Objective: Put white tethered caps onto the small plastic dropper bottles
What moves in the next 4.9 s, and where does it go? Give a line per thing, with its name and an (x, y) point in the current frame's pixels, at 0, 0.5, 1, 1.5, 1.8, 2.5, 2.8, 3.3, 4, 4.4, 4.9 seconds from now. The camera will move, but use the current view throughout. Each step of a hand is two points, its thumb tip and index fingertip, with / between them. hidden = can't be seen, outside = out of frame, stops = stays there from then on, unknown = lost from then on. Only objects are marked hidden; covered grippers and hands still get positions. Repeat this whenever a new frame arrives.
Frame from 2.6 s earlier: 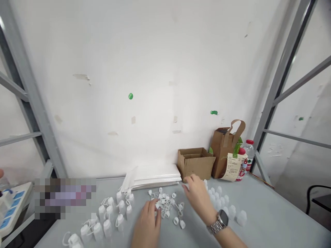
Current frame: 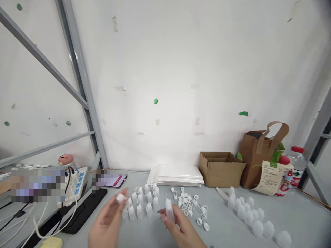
capped dropper bottle: (169, 211) (148, 238) (130, 232) (129, 226) (129, 226) (129, 226) (129, 226) hidden hidden hidden hidden
translucent dropper bottle: hidden hidden hidden hidden hidden (227, 202) (210, 203) (209, 200) (195, 214) stops
thin white cap tether: hidden hidden hidden hidden hidden hidden (179, 206) (179, 202) (185, 204) (184, 203) (187, 201)
left hand: (126, 199)/(123, 192) (124, 201)/(122, 196) (124, 205)/(122, 196) (134, 198)/(128, 188) (178, 204)/(180, 203) (176, 214)/(178, 209) (177, 210)/(180, 207) (178, 205)/(179, 209) (185, 201)/(183, 203) (182, 198)/(181, 202) (189, 205)/(187, 196)
right hand: (164, 216)/(161, 219) outside/(146, 240) outside/(131, 227) (206, 219)/(201, 208) (233, 198)/(232, 195) (227, 194)/(225, 198) (211, 194)/(211, 198) (207, 201)/(204, 195) (195, 219)/(192, 219) (195, 222)/(193, 220) (192, 221)/(189, 214)

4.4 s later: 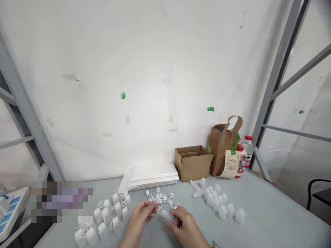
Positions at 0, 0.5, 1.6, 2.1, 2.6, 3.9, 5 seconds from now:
translucent dropper bottle: (167, 216) (168, 215) (168, 212) (168, 214) (163, 223) (178, 203) (178, 202)
thin white cap tether: (157, 207) (161, 203) (156, 204) (155, 210) (157, 213) (166, 217) (165, 214)
left hand: (155, 202)/(155, 206) (161, 208)/(161, 198) (152, 201)/(154, 200) (155, 208)/(151, 216) (157, 204)/(160, 207) (166, 213)/(166, 221) (161, 206)/(163, 216)
right hand: (170, 224)/(167, 221) (166, 223)/(164, 216) (166, 216)/(166, 222) (166, 220)/(166, 224) (162, 230)/(161, 230) (178, 198)/(173, 209) (179, 199)/(175, 210)

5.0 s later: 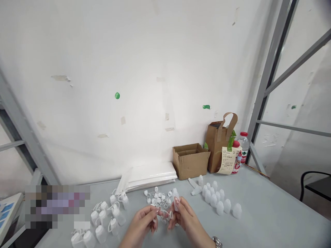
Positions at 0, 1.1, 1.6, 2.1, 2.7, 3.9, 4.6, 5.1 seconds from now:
translucent dropper bottle: (176, 200) (162, 222) (166, 216) stops
thin white cap tether: (163, 213) (154, 208) (160, 205) stops
left hand: (159, 206)/(161, 215) (154, 202)/(157, 204) (158, 206)/(163, 203) (159, 211)/(164, 207) (157, 212)/(165, 206) (162, 211)/(166, 210) (159, 205)/(164, 206) (161, 208)/(166, 207)
right hand: (177, 197)/(174, 208) (159, 230)/(162, 229) (162, 221)/(163, 221) (161, 224)/(165, 224) (162, 221)/(164, 224) (159, 225)/(161, 218) (161, 221)/(159, 223) (161, 221)/(162, 223)

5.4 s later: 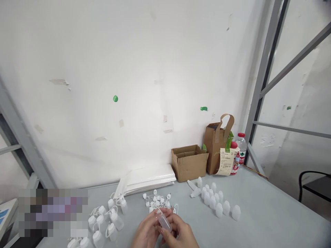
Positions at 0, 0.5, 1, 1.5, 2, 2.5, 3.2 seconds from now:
translucent dropper bottle: (164, 222) (164, 226) (163, 222) (163, 221) (164, 224) (163, 225) (161, 231)
right hand: (159, 227)/(161, 227) (157, 230)/(160, 230) (160, 228)/(158, 231) (162, 226)/(159, 229) (164, 225)/(156, 235) (164, 228)/(159, 235) (163, 231)/(158, 242)

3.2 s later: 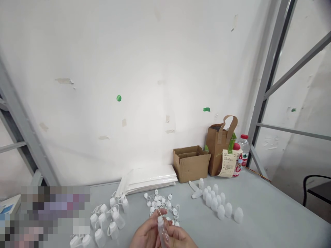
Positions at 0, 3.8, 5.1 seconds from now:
translucent dropper bottle: (162, 231) (161, 220) (159, 217)
left hand: (162, 215)/(164, 211) (159, 208)/(163, 205) (161, 209)/(163, 205)

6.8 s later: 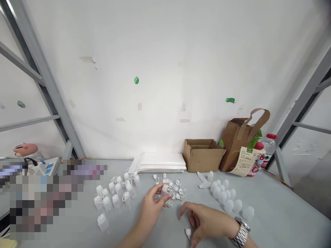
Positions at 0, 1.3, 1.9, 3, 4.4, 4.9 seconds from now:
translucent dropper bottle: (165, 190) (171, 203) (172, 196) (171, 202) (174, 199) (167, 198)
white dropper cap: (188, 234) (176, 201) (177, 197) (176, 201) (177, 198) (174, 196)
left hand: (170, 193)/(166, 185) (174, 208)/(178, 200) (173, 210)/(173, 187) (168, 208)/(171, 186) (172, 206)/(175, 190) (171, 191)/(169, 190)
right hand: outside/(181, 218) (178, 203)/(173, 202) (176, 200)/(175, 200) (180, 202)/(175, 204) (178, 192)/(180, 206) (177, 200)/(174, 194)

